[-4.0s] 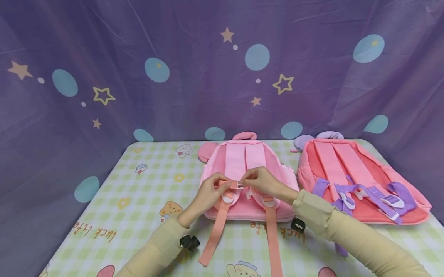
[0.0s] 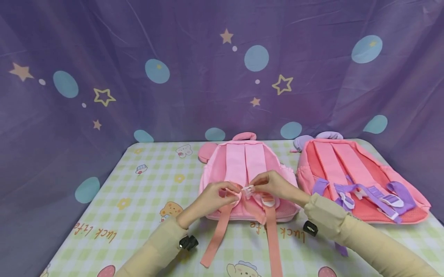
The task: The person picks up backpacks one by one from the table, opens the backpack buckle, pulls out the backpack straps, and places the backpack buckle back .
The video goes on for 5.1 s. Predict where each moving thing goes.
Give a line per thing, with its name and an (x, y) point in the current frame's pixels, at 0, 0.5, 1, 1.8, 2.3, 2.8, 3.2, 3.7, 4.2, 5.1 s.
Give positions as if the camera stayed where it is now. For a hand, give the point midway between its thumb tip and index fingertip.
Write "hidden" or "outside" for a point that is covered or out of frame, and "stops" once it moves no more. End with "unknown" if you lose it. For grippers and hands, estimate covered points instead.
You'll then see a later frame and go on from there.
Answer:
pale pink plastic buckle: (248, 189) (248, 189) (250, 191) (253, 195) (253, 197) (254, 198) (255, 199) (256, 201) (256, 202) (258, 207)
left hand: (234, 195) (236, 186) (239, 188) (241, 194) (241, 192) (236, 188) (234, 185) stops
right hand: (245, 188) (246, 188) (248, 190) (251, 195) (251, 195) (252, 196) (253, 198) (253, 200) (253, 201) (256, 205)

